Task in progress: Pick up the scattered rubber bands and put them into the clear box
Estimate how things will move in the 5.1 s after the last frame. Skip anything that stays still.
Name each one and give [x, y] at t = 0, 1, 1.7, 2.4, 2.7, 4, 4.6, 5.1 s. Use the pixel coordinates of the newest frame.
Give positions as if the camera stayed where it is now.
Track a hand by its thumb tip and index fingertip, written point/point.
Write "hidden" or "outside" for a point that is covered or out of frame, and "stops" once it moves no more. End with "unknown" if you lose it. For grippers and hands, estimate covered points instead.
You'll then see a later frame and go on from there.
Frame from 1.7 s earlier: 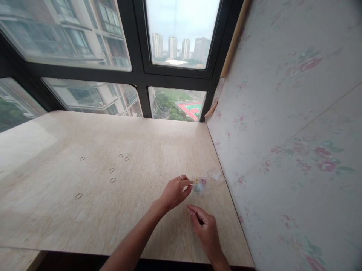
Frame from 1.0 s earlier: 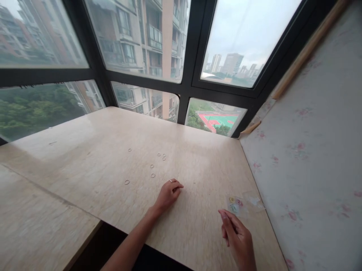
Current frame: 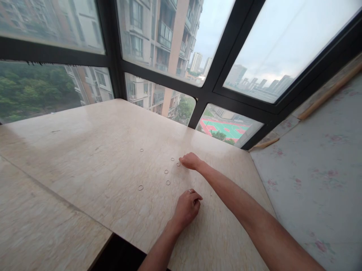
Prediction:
thin rubber band: [179, 160] [259, 217] hidden hidden hidden hidden hidden hidden
thin rubber band: [168, 182] [168, 182] [168, 182] [168, 182] [168, 182] [239, 206] hidden hidden
left hand: [196, 201]/[203, 200] [197, 197]/[202, 198] [197, 196]/[201, 197] [196, 201]/[202, 198] [168, 187]/[169, 181] [245, 205]/[239, 207] [268, 226]/[265, 228] [223, 204]/[224, 201]
right hand: [184, 161]/[183, 163] [265, 212]/[262, 218] [268, 246]/[257, 241] [257, 253]/[248, 243] [252, 252]/[244, 243] [259, 249]/[249, 247] [262, 246]/[252, 249] [263, 249]/[251, 246]

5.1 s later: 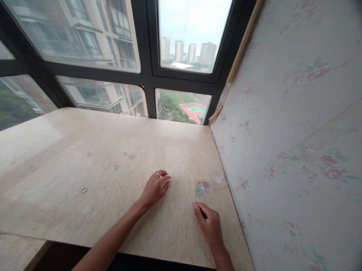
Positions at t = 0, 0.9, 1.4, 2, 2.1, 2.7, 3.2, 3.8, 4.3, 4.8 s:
thin rubber band: [131, 157] [131, 157] [131, 157] [138, 158] [148, 160] hidden hidden hidden hidden hidden
thin rubber band: [117, 167] [117, 167] [117, 167] [117, 167] [117, 167] [117, 167] [117, 167] [117, 167] [116, 168] [162, 173]
left hand: [168, 181]/[171, 179] [147, 182]/[152, 181] [146, 184]/[150, 182] [147, 182]/[152, 179] [147, 181]/[152, 179] [145, 179]/[150, 177] [143, 178]/[147, 177] [111, 170]/[110, 166] [112, 168]/[111, 172] [160, 172]/[159, 173]
right hand: [196, 207]/[191, 208] [148, 186]/[149, 187] [129, 160]/[129, 158] [136, 156]/[138, 158] [145, 158]/[147, 160] [212, 190]/[211, 186] [197, 209]/[196, 202] [199, 208]/[199, 201] [200, 208]/[200, 200] [203, 205]/[200, 199]

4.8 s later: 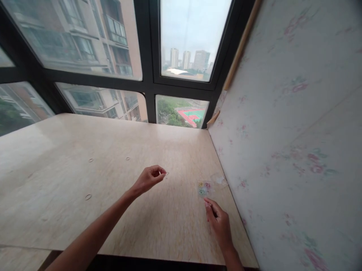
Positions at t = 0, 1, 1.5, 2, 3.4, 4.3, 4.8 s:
thin rubber band: [128, 158] [128, 158] [128, 158] [128, 158] [163, 166] hidden hidden
left hand: [165, 174]/[164, 176] [200, 182]/[203, 180] [144, 179]/[148, 176] [144, 180]/[150, 178] [144, 177]/[149, 176] stops
right hand: [207, 205]/[203, 200] [210, 202]/[205, 199] [202, 206]/[201, 203] [136, 157]/[139, 153] [163, 160]/[164, 166] [211, 192]/[210, 188] [135, 200]/[133, 186]

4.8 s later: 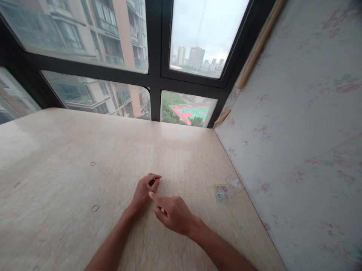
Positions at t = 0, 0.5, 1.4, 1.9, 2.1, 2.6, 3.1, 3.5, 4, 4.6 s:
thin rubber band: [96, 208] [96, 208] [96, 208] [96, 208] [96, 208] [96, 208] [95, 210] [94, 212] [114, 200] [212, 187]
left hand: [158, 179]/[161, 179] [157, 179]/[160, 178] [156, 180]/[159, 178] [155, 180]/[158, 178] [154, 179]/[156, 177] [146, 185]/[149, 182] [91, 213]/[93, 207] [89, 217]/[90, 219] [114, 200]/[112, 202] [214, 185]/[212, 185]
right hand: [155, 210]/[149, 194] [150, 211]/[142, 198] [152, 209]/[145, 205] [153, 210]/[147, 197] [154, 209]/[147, 196] [153, 215]/[144, 211] [149, 221]/[149, 216] [149, 219]/[148, 209] [150, 216]/[146, 209] [152, 213]/[145, 208]

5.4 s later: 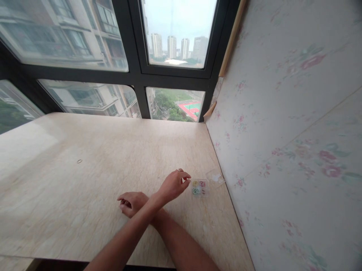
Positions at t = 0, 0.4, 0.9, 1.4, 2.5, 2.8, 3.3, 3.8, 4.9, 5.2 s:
thin rubber band: [80, 161] [80, 161] [80, 161] [80, 161] [108, 168] [131, 171] [187, 193] hidden hidden hidden
left hand: [189, 180]/[192, 180] [123, 176]/[128, 175] [100, 187]/[106, 186] [100, 192]/[104, 190] [103, 189]/[108, 187] [102, 187]/[107, 186] [99, 184]/[102, 182] [101, 184]/[102, 182] [138, 182]/[139, 183] [139, 182]/[140, 183]
right hand: [122, 208]/[115, 202] [123, 205]/[117, 205] [113, 200]/[116, 190] [75, 165]/[74, 161] [107, 168]/[107, 167] [130, 164]/[137, 164] [191, 184]/[192, 186] [209, 188]/[209, 186] [210, 180]/[213, 176] [210, 178]/[215, 174]

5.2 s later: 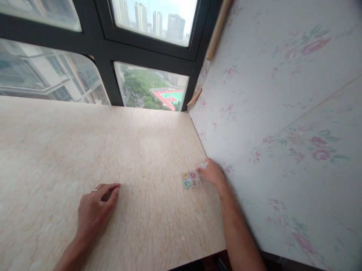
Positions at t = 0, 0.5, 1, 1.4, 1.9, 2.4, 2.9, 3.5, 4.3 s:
clear plastic box lid: [203, 166] [208, 167] [190, 190] [189, 198] [189, 206] [193, 220] [186, 185] [193, 180] [191, 179]
left hand: [118, 187]/[120, 187] [117, 188]/[119, 187] [172, 203]/[182, 174] [178, 202]/[192, 182] [178, 202]/[193, 191] [179, 223]/[201, 197] [177, 200]/[180, 171] [191, 194]/[189, 171] [189, 189]/[188, 171]
right hand: [199, 168]/[203, 164] [220, 160]/[198, 161] [195, 171]/[176, 196] [192, 180]/[183, 207] [195, 187]/[201, 208] [194, 195]/[189, 211] [196, 205]/[200, 171] [199, 187]/[201, 167] [196, 186]/[197, 169]

